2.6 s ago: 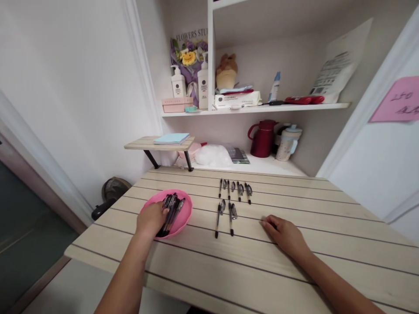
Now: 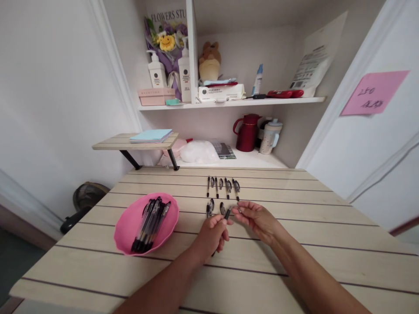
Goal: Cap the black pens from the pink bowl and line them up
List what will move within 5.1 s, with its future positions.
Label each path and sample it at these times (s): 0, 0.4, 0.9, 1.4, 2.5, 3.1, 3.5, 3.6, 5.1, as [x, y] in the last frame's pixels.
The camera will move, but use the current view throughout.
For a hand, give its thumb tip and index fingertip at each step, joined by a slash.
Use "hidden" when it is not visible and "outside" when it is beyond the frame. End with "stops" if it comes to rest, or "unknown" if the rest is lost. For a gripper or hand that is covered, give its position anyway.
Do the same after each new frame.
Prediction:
black gel pen: [223, 223] [231, 223] [232, 224] [232, 223] [233, 222] [234, 220] [234, 219] [234, 219] [210, 211]
left hand: [227, 221]/[232, 224] [231, 227]/[237, 230] [232, 228]/[237, 232] [231, 227]/[236, 233] [232, 226]/[238, 234] [231, 226]/[237, 234] [232, 226]/[237, 235] [232, 226]/[237, 235] [213, 208]/[216, 210]
right hand: [239, 209]/[240, 205] [240, 210]/[242, 204] [243, 207]/[244, 200] [239, 211]/[242, 200] [240, 211]/[237, 213] [239, 213]/[237, 216] [239, 214]/[236, 211] [239, 213]/[235, 211] [220, 207]/[223, 199]

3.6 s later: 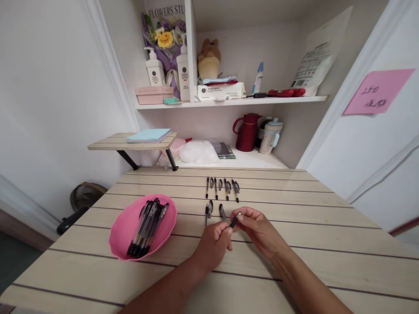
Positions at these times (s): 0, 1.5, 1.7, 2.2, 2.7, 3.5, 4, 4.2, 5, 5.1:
black gel pen: [233, 222] [209, 214] [216, 213] [224, 213] [222, 217] [205, 199] [140, 215] [139, 217] [133, 227] [133, 227]
clear black pen cap: [221, 211] [221, 206] [227, 199] [236, 191] [226, 207] [212, 191] [145, 204] [143, 205] stops
left hand: [231, 230]/[236, 239] [211, 211]/[215, 213] [218, 215]/[223, 216] [224, 220]/[229, 221] [223, 223]/[227, 228] [204, 208]/[205, 202] [131, 219]/[135, 212] [132, 221]/[136, 213] [201, 240]/[205, 234] [208, 240]/[209, 235]
right hand: [239, 217]/[235, 215] [219, 209]/[222, 201] [224, 204]/[226, 203] [238, 190]/[233, 189] [226, 205]/[226, 208] [230, 228]/[234, 235] stops

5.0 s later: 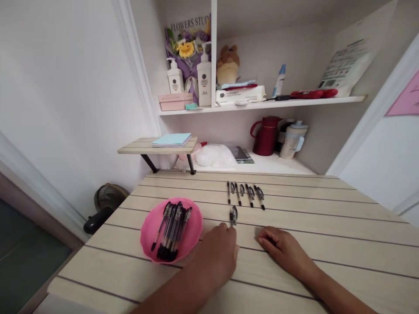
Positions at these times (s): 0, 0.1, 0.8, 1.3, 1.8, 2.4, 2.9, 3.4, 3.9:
black gel pen: [231, 219] [231, 219] [229, 211] [235, 216] [262, 217] stops
left hand: [235, 247]/[237, 241] [241, 247]/[240, 242] [230, 228]/[229, 216] [236, 222]/[236, 212] [257, 228]/[259, 228] [258, 229]/[259, 229] [257, 230]/[258, 229] stops
right hand: [261, 238]/[263, 246] [261, 238]/[263, 246] [245, 227]/[246, 215] [255, 226]/[250, 221] [271, 201]/[266, 202] [267, 206]/[263, 207] [266, 205]/[267, 214] [270, 206]/[260, 204] [267, 208]/[265, 208]

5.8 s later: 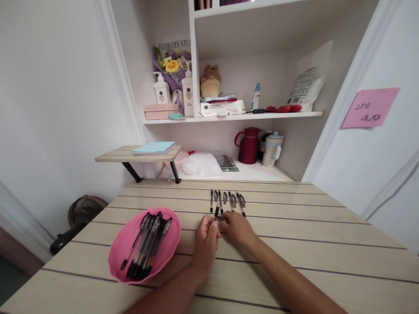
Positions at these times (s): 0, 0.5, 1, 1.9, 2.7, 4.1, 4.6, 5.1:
black gel pen: [216, 215] [228, 224] [227, 227] [225, 228] [206, 211] [161, 235] [160, 239] [160, 239]
clear black pen cap: [221, 220] [246, 203] [233, 216] [231, 220] [211, 199] [166, 226] stops
black gel pen: [240, 204] [240, 204] [240, 204] [240, 204] [240, 204] [242, 198] [221, 224] [230, 220]
left hand: [217, 223]/[217, 231] [228, 232]/[228, 238] [227, 234]/[227, 238] [226, 235]/[224, 237] [213, 217]/[212, 211] [161, 224]/[163, 221] [226, 216]/[226, 217] [235, 224]/[236, 227]
right hand: [223, 223]/[222, 224] [248, 203]/[248, 204] [235, 216]/[233, 211] [236, 214]/[229, 212] [243, 210]/[239, 214] [246, 210]/[249, 219] [243, 222]/[244, 221] [247, 210]/[247, 202]

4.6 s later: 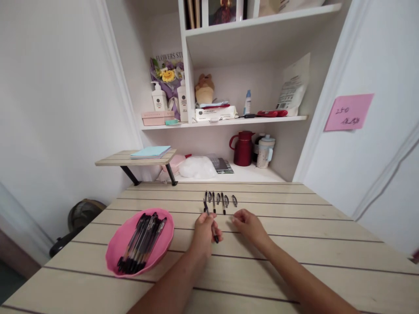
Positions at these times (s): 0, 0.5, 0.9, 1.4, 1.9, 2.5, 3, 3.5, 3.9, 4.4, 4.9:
black gel pen: [211, 222] [220, 217] [231, 224] stops
left hand: [215, 213]/[216, 215] [224, 221]/[226, 225] [231, 231]/[236, 235] stops
right hand: [233, 220]/[234, 220] [239, 209]/[239, 202] [244, 208]/[242, 206] [242, 209]/[239, 207] [237, 213]/[237, 215] [240, 211]/[235, 210] [236, 212]/[233, 214] [237, 213]/[236, 218] [239, 214]/[236, 214] [238, 215]/[234, 213] [239, 215]/[237, 215]

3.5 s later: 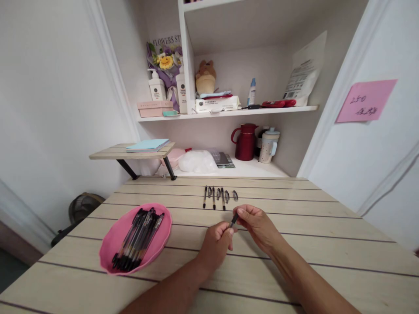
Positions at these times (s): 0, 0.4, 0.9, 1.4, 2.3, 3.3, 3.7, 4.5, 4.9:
clear black pen cap: [235, 195] [235, 195] [235, 195] [235, 195] [235, 195] [242, 197] [242, 199] [232, 212] [232, 214]
left hand: [233, 230]/[237, 238] [232, 230]/[237, 235] [233, 230]/[238, 235] [233, 230]/[237, 236] [231, 230]/[236, 234] [227, 228]/[228, 232] [228, 228]/[228, 234] [227, 228]/[230, 232] [227, 227]/[230, 228]
right hand: [237, 211]/[236, 215] [239, 211]/[237, 211] [238, 212]/[235, 210] [239, 212]/[238, 212] [238, 213]/[237, 215] [240, 197]/[240, 199] [241, 199]/[242, 197] [231, 214]/[229, 212] [236, 210]/[230, 209]

